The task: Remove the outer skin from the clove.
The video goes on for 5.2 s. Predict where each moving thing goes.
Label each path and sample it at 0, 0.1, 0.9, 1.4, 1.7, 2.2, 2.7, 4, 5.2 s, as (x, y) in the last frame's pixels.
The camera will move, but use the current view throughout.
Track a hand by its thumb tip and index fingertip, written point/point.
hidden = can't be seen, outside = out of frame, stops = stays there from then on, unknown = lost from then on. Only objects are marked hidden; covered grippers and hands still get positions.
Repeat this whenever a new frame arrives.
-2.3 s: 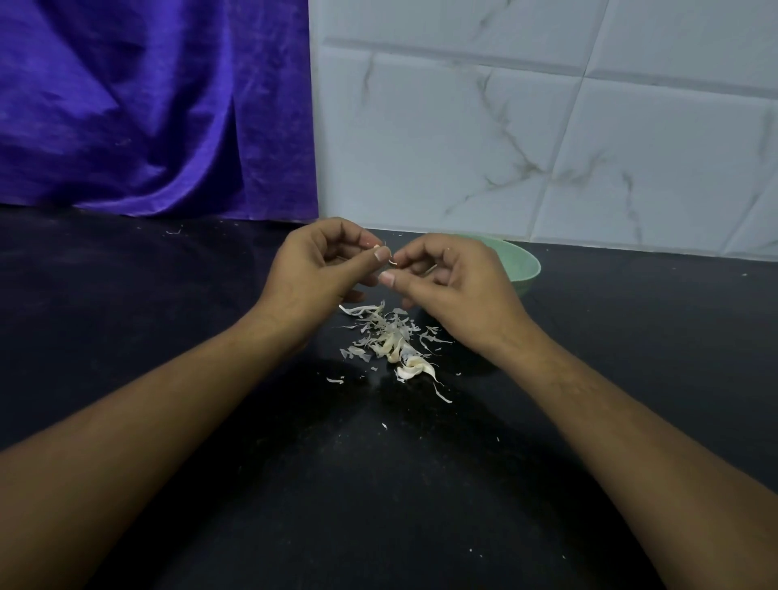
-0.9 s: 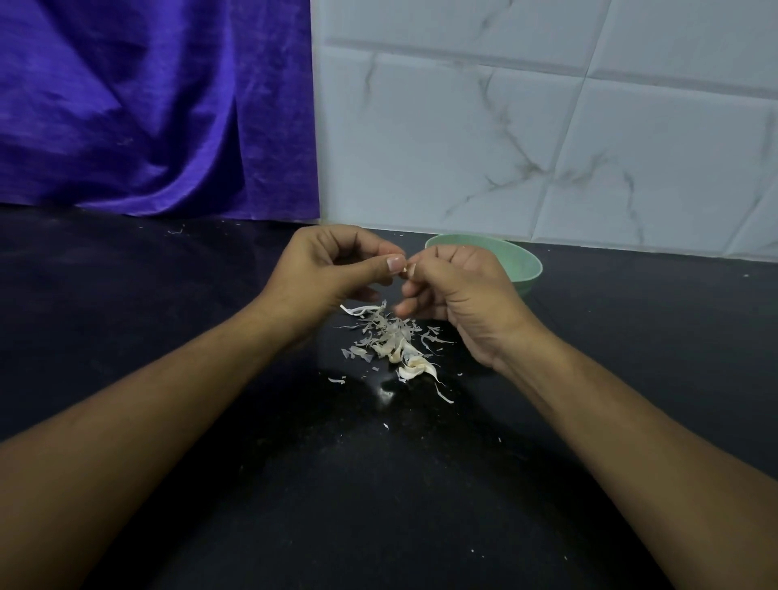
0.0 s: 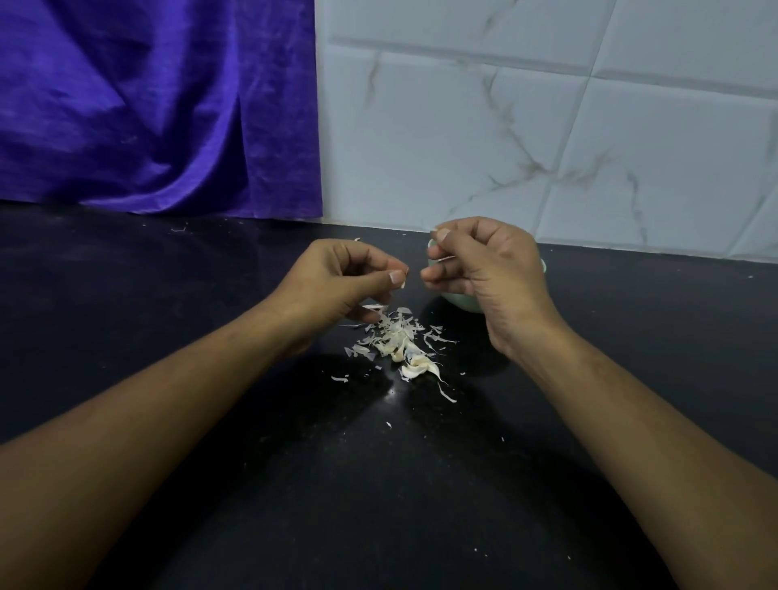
small garlic clove: (402, 281) (400, 273) (405, 262) (402, 263) (401, 262) (403, 255) (412, 243) (404, 262) (401, 267)
left hand: (399, 280)/(402, 275) (396, 273)/(398, 269) (398, 265)/(394, 263) (400, 265)/(396, 269) (399, 261)/(400, 272) (401, 249)/(407, 269) (390, 247)/(391, 262) (391, 262)/(394, 262) (398, 273)/(391, 289)
right hand: (439, 237)/(434, 240) (435, 241)/(427, 243) (412, 263)/(412, 256) (408, 274)/(404, 255) (409, 269)/(399, 256) (407, 263)/(399, 252) (420, 246)/(411, 242) (410, 268)/(409, 259) (405, 269)/(394, 267)

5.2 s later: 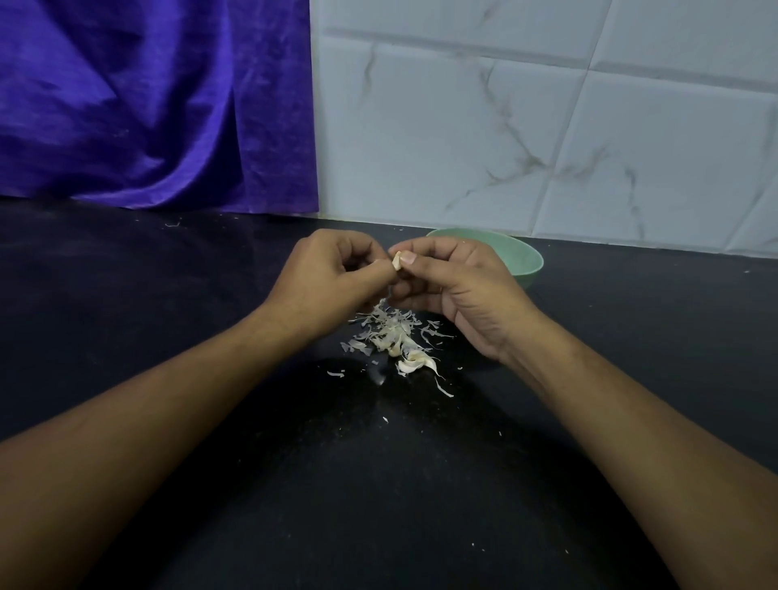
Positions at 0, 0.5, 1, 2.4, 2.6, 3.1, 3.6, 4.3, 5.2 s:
left hand: (394, 266)/(388, 283) (393, 267)/(390, 283) (363, 253)/(375, 275) (395, 257)/(399, 248) (392, 255)/(391, 249) (386, 251)/(384, 252) (389, 255)/(388, 255) (393, 260)/(394, 255) (391, 253)/(391, 259)
right hand: (402, 263)/(390, 261) (401, 271)/(393, 261) (403, 278)/(402, 266) (403, 263)/(397, 265) (404, 257)/(394, 263) (407, 252)/(415, 272) (395, 274)/(399, 264) (403, 272)/(401, 275) (390, 279)/(393, 267)

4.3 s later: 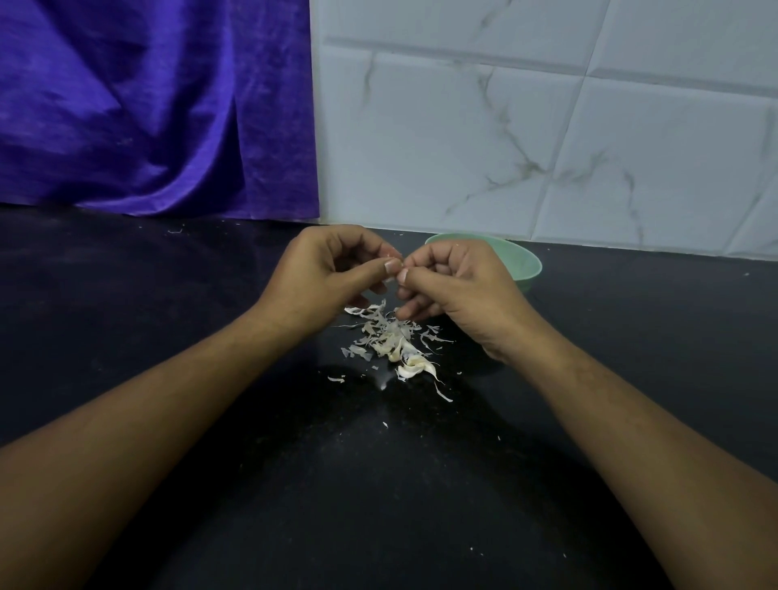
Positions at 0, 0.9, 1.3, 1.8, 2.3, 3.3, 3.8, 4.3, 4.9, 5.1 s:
right hand: (402, 278)/(400, 281) (389, 285)/(393, 273) (400, 273)/(402, 267) (397, 277)/(396, 270) (407, 262)/(404, 259) (399, 275)/(399, 264) (405, 265)/(400, 251) (403, 266)/(402, 264) (413, 263)/(406, 269) (407, 257)/(404, 265)

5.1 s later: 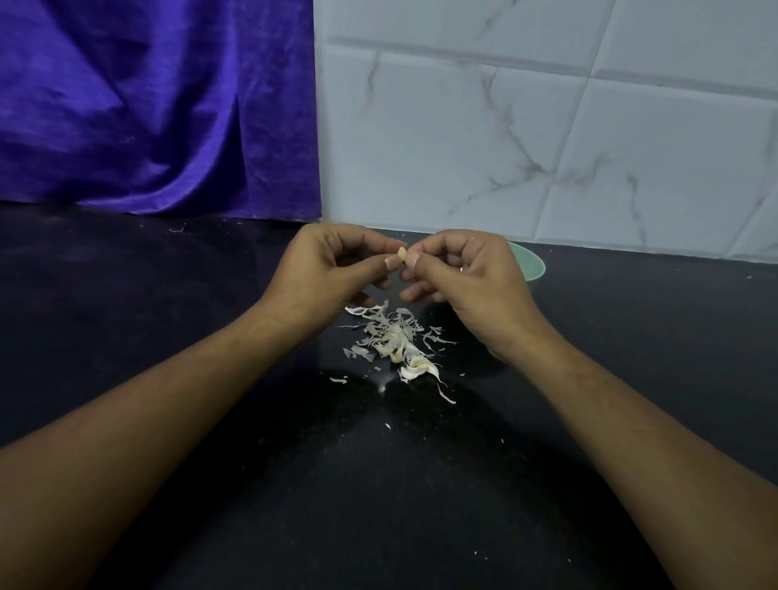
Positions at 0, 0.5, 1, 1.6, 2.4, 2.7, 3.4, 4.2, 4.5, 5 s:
left hand: (393, 262)/(400, 251) (392, 262)/(403, 252) (390, 261)/(398, 251) (401, 274)/(403, 264) (388, 253)/(390, 254) (388, 252)/(386, 258) (398, 253)/(395, 274) (392, 261)/(400, 266) (391, 261)/(398, 266) (379, 261)/(378, 257)
right hand: (411, 258)/(408, 265) (410, 265)/(406, 270) (411, 263)/(405, 270) (413, 272)/(407, 281) (401, 261)/(410, 259) (406, 267)/(404, 267) (409, 259)/(408, 262) (488, 235)/(492, 230) (486, 232)/(479, 242) (432, 279)/(415, 297)

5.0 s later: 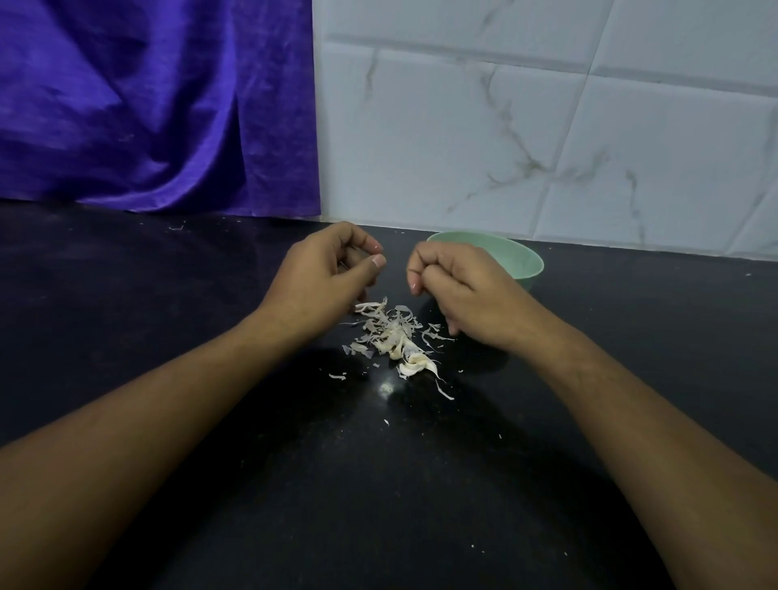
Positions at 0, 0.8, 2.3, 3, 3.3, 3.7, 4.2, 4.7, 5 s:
small garlic clove: hidden hidden (372, 343) (396, 290) (393, 300) (394, 295) (398, 281) (402, 267) (404, 257)
left hand: (378, 258)/(376, 254) (363, 315)/(371, 305) (358, 284)/(377, 295) (395, 300)/(390, 293) (391, 305)/(392, 299) (383, 301)/(391, 295) (395, 285)/(396, 281) (399, 274)/(399, 259) (398, 261)/(400, 252)
right hand: (430, 276)/(413, 294) (386, 364)/(385, 331) (379, 344)/(376, 343) (399, 292)/(401, 295) (401, 304)/(399, 308) (400, 304)/(400, 304) (407, 289)/(405, 291) (406, 271)/(397, 279) (403, 266)/(404, 270)

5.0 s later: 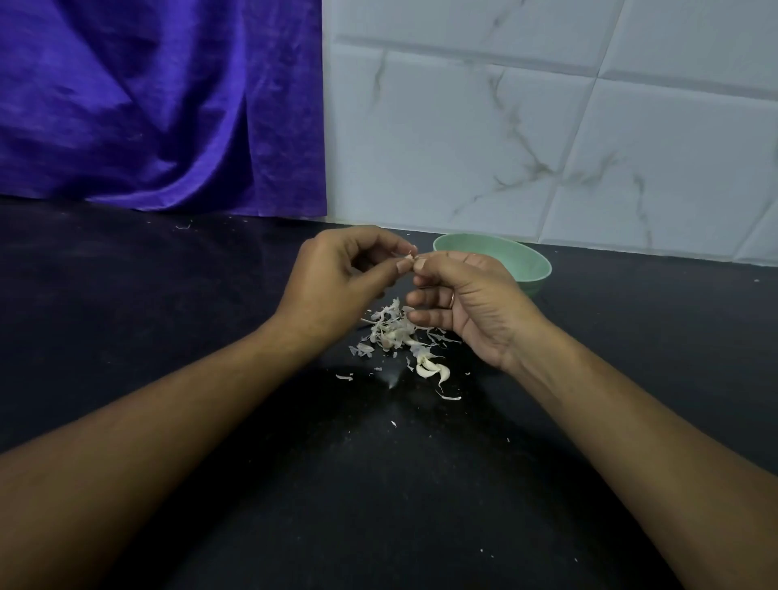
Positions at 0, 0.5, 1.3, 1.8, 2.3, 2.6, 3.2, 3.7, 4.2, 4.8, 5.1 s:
small garlic clove: (412, 258) (383, 239) (381, 249) (383, 253) (389, 257) (396, 264) (407, 272) (408, 276) (410, 275) (409, 265) (408, 277)
left hand: (407, 262)/(409, 253) (387, 240)/(386, 233) (382, 240)/(375, 236) (384, 244)/(378, 241) (386, 248)/(381, 246) (396, 257)/(389, 257) (406, 267)/(396, 269) (408, 272)/(399, 273) (405, 271)/(402, 271) (401, 259)/(403, 259) (403, 271)/(402, 272)
right hand: (411, 267)/(412, 271) (398, 300)/(394, 300) (404, 294)/(402, 295) (409, 292)/(406, 289) (421, 285)/(407, 278) (402, 273)/(404, 269) (411, 275)/(411, 280) (412, 282)/(411, 287) (410, 287)/(405, 291) (410, 268)/(408, 274) (425, 253)/(423, 253)

